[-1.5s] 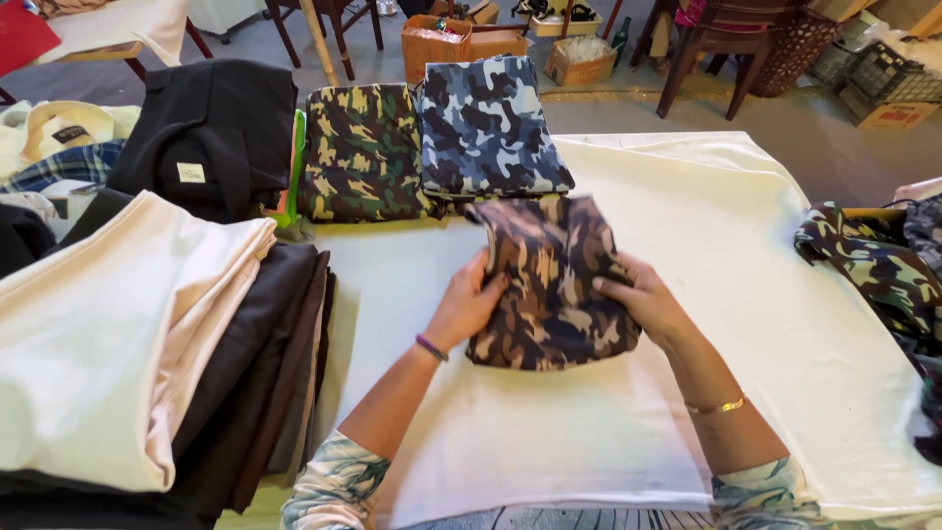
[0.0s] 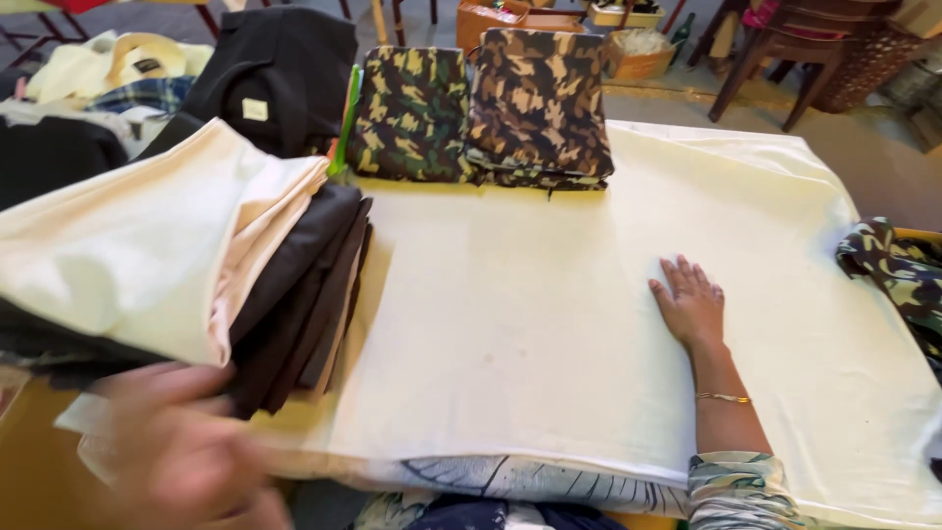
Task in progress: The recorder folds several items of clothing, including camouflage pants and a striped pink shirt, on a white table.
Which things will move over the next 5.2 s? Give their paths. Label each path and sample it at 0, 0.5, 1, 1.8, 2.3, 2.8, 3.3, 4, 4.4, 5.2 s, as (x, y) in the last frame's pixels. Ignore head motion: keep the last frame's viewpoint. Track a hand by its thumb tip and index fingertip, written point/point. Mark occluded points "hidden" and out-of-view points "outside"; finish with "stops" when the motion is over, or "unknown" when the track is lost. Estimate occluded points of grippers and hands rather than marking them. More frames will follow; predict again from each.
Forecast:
pink striped garment: hidden outside outside (609, 249) (557, 318) (622, 294) (776, 221) (576, 266) (601, 276) (572, 258)
right hand: (651, 281)/(663, 258) (654, 286)/(664, 264) (655, 292)/(664, 269) (692, 312)/(688, 280) (678, 337)/(668, 284) (725, 293)/(725, 280) outside (662, 295)/(660, 271) (603, 330)/(608, 303) (698, 303)/(698, 289)

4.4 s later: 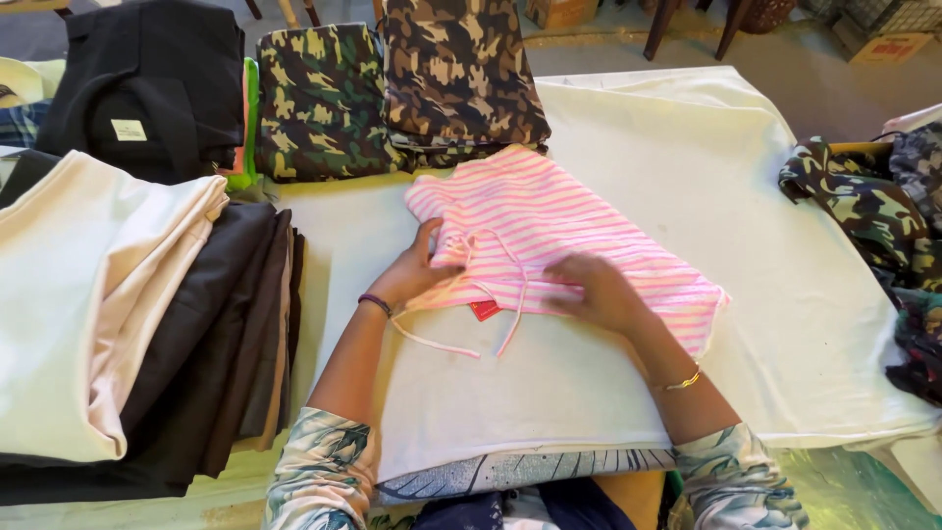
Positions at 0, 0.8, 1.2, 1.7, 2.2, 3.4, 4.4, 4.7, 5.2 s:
pink striped garment: (552, 243) (520, 232) (529, 260) (627, 138) (523, 269) (534, 258) (522, 247) (525, 264) (522, 266)
left hand: (457, 262)/(434, 221) (406, 275)/(414, 264) (390, 270)/(395, 268) (372, 157)/(380, 152) (384, 313)/(384, 301) (469, 295)/(458, 254) (360, 227)/(364, 222) (351, 235)/(358, 238) (495, 263)/(487, 226)
right hand: (551, 304)/(553, 275) (640, 260)/(638, 247) (715, 279)/(705, 260) (827, 141)/(834, 127) (666, 286)/(650, 277) (708, 306)/(709, 296) (619, 172)/(629, 153) (650, 228)/(647, 216) (496, 249)/(492, 214)

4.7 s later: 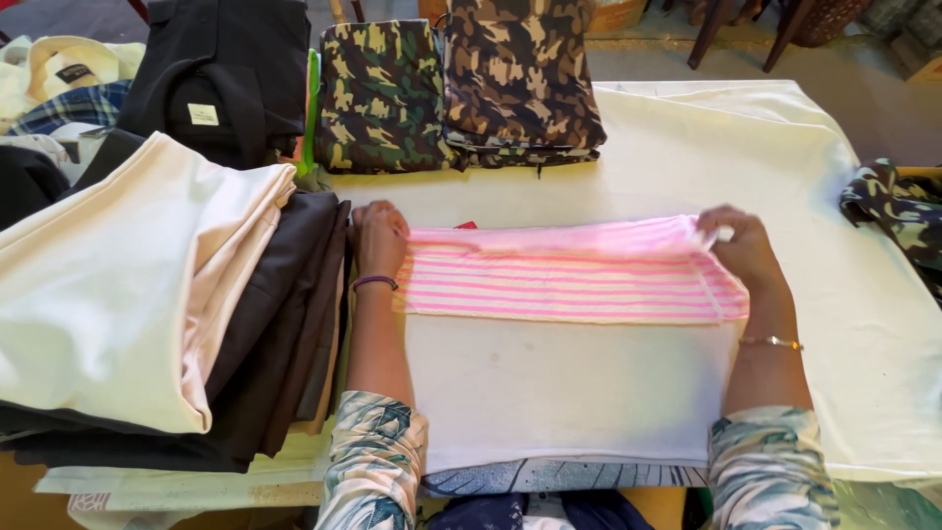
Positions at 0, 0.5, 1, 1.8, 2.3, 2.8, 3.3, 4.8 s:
left hand: (397, 234)/(404, 237) (540, 270)/(533, 233) (467, 234)/(446, 209) (484, 240)/(462, 213) (506, 254)/(490, 224) (547, 269)/(542, 231) (544, 274)/(533, 233) (512, 253)/(497, 225)
right hand: (698, 244)/(697, 232) (543, 258)/(541, 222) (640, 234)/(670, 211) (644, 237)/(673, 212) (615, 248)/(633, 221) (552, 273)/(555, 235) (682, 218)/(697, 212) (619, 247)/(638, 219)

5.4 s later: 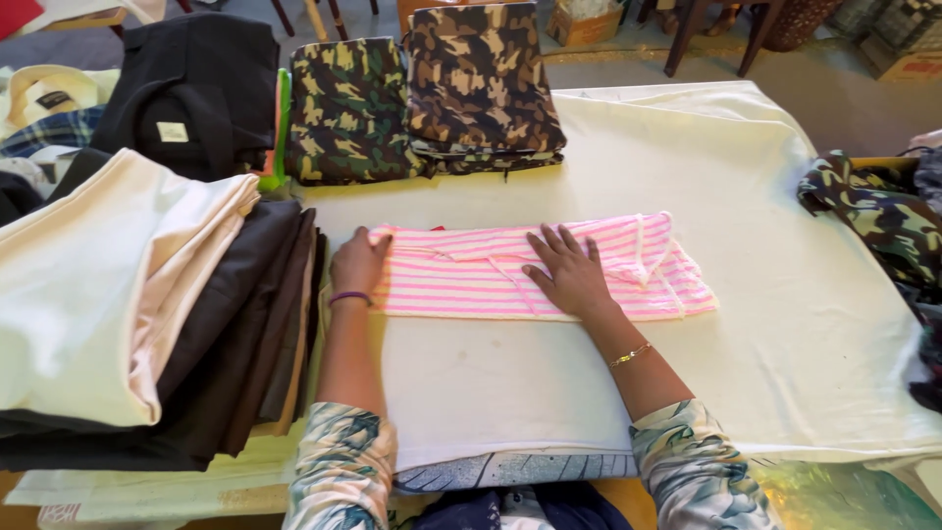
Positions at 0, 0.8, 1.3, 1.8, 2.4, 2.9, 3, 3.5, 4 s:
pink striped garment: (530, 272) (579, 265) (593, 267) (595, 269) (549, 266) (561, 271) (561, 271) (569, 274) (551, 281)
left hand: (389, 240)/(367, 244) (591, 197)/(592, 180) (561, 254)/(550, 222) (574, 273)/(557, 232) (500, 247)/(492, 217) (509, 273)/(495, 222) (526, 250)/(509, 212) (593, 227)/(579, 229) (501, 252)/(488, 255)
right hand: (531, 263)/(539, 227) (634, 219)/(619, 209) (584, 234)/(598, 204) (609, 229)/(623, 213) (580, 239)/(584, 226) (614, 241)/(624, 239) (616, 236)/(623, 244) (637, 221)/(643, 217) (584, 348)/(572, 320)

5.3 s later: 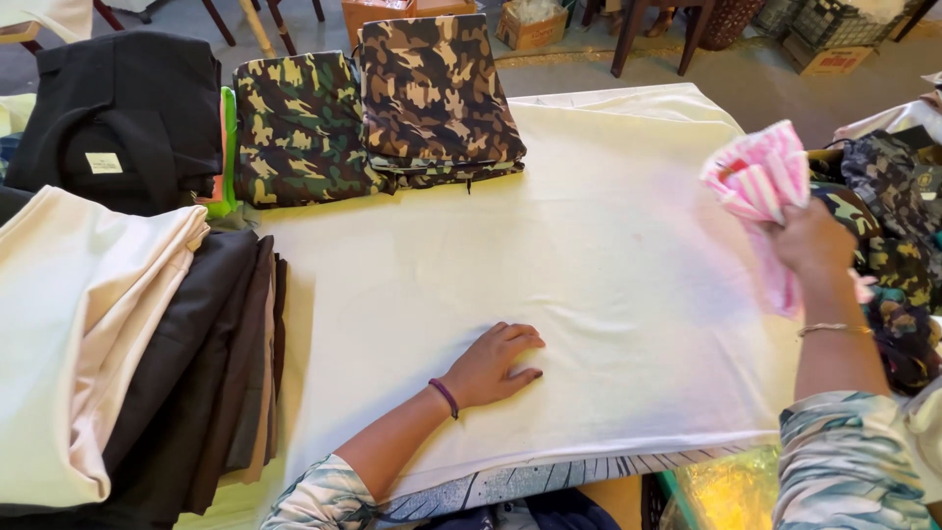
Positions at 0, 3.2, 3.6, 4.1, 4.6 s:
pink striped garment: (765, 199) (803, 290) stops
green camouflage pants: (886, 272) hidden (581, 309) (587, 319) (407, 320)
left hand: (536, 373)/(539, 345) (538, 369)/(542, 324) (422, 271)/(410, 249) (539, 309)/(540, 272) (37, 246)/outside

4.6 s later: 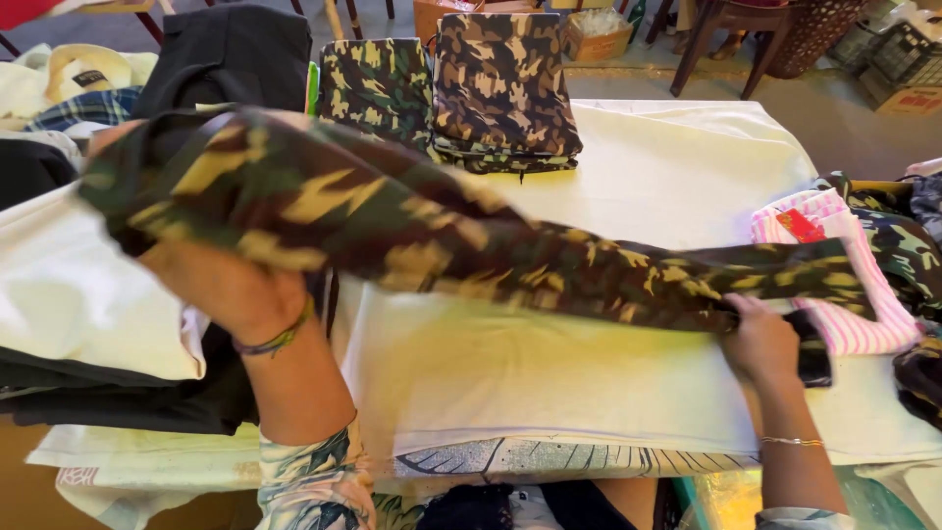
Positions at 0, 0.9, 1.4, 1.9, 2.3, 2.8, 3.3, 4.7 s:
green camouflage pants: (486, 243) (590, 187) (570, 275) (568, 278) (579, 266) (583, 256) (569, 253) (573, 254)
left hand: (191, 167)/(164, 127) (331, 168)/(337, 181) (394, 243)/(376, 219) (439, 226)/(439, 219) (494, 223)/(493, 217) (455, 222)/(462, 199) (379, 214)/(384, 164) (518, 360)/(525, 307)
right hand: (712, 326)/(717, 287) (847, 234)/(858, 210) (646, 278)/(643, 249) (626, 261)/(627, 260) (623, 251)/(627, 240) (665, 239)/(671, 219) (614, 250)/(618, 231) (631, 257)/(649, 233)

